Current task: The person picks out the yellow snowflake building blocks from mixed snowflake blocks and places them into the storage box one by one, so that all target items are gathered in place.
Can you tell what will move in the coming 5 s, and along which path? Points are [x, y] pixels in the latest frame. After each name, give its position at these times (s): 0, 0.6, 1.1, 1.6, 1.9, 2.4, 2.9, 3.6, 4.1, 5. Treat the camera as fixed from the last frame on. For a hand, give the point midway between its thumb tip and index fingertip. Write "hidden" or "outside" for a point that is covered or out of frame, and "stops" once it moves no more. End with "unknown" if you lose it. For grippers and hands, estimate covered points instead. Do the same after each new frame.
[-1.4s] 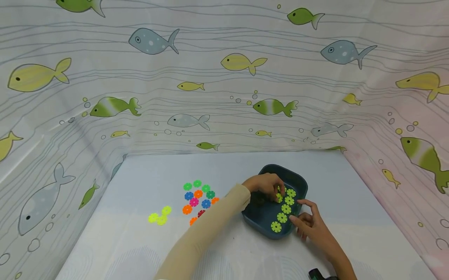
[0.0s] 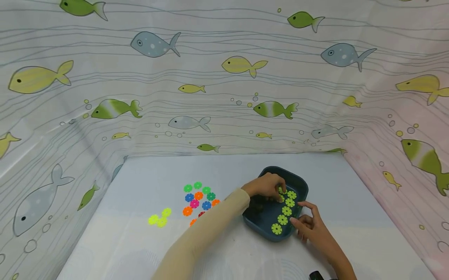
left hand: [280, 198] [273, 193] [255, 191] [233, 192] [222, 191] [205, 195] [191, 197] [168, 210] [154, 217] [145, 223]

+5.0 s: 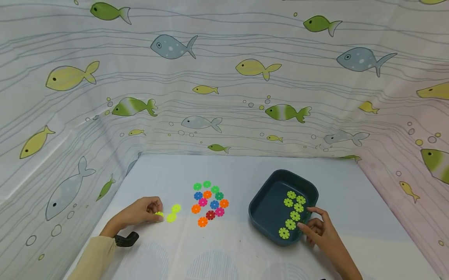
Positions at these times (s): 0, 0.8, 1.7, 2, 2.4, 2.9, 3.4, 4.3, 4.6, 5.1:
yellow snowflake block: [159, 213] [172, 206] [193, 200] [201, 198] [210, 196] [221, 196] [235, 196] [262, 200] [271, 203] [280, 210]
left hand: [156, 217] [169, 210] [189, 202] [197, 201] [206, 199] [218, 199] [232, 199] [261, 203] [270, 206] [278, 213]

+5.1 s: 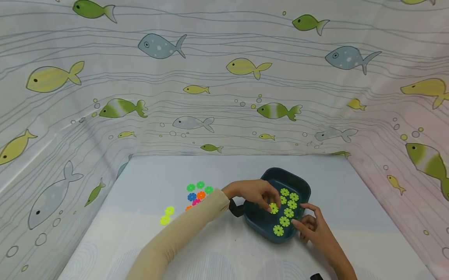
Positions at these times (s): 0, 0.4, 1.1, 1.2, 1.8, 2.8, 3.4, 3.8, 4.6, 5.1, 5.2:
left hand: [272, 211] [276, 212] [279, 212] [279, 213] [278, 211] [280, 208] [269, 199] [253, 196] [217, 198] [192, 200] [188, 200]

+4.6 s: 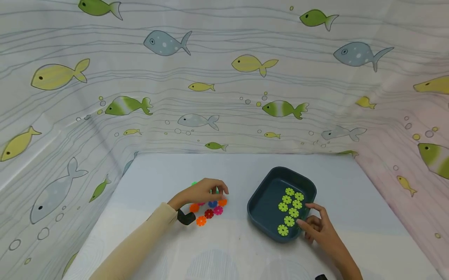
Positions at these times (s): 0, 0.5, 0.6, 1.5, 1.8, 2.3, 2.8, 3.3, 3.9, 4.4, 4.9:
yellow snowflake block: [174, 209] [174, 209] [174, 209] [174, 207] [174, 207] [173, 207] [172, 204] [178, 199] [186, 195] [196, 192] [211, 190]
left hand: [221, 197] [197, 199] [193, 199] [172, 205] [171, 208] [170, 208] [169, 206] [176, 201] [185, 198] [195, 195] [208, 193]

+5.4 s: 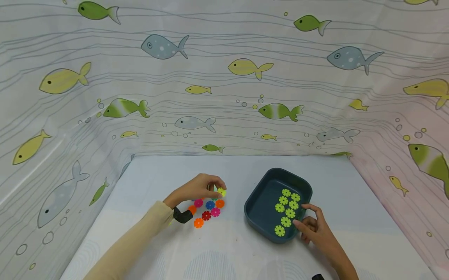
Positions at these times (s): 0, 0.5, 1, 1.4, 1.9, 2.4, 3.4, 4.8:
yellow snowflake block: [222, 192] [235, 194] [248, 195] [258, 198] [266, 205] [271, 209] [277, 215] [277, 214]
left hand: [219, 195] [233, 197] [247, 198] [257, 202] [264, 208] [270, 212] [275, 221] [275, 219]

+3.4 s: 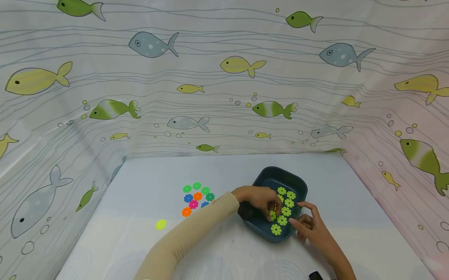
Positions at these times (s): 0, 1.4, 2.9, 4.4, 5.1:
left hand: [271, 220] [271, 218] [245, 197] [176, 210] [159, 225]

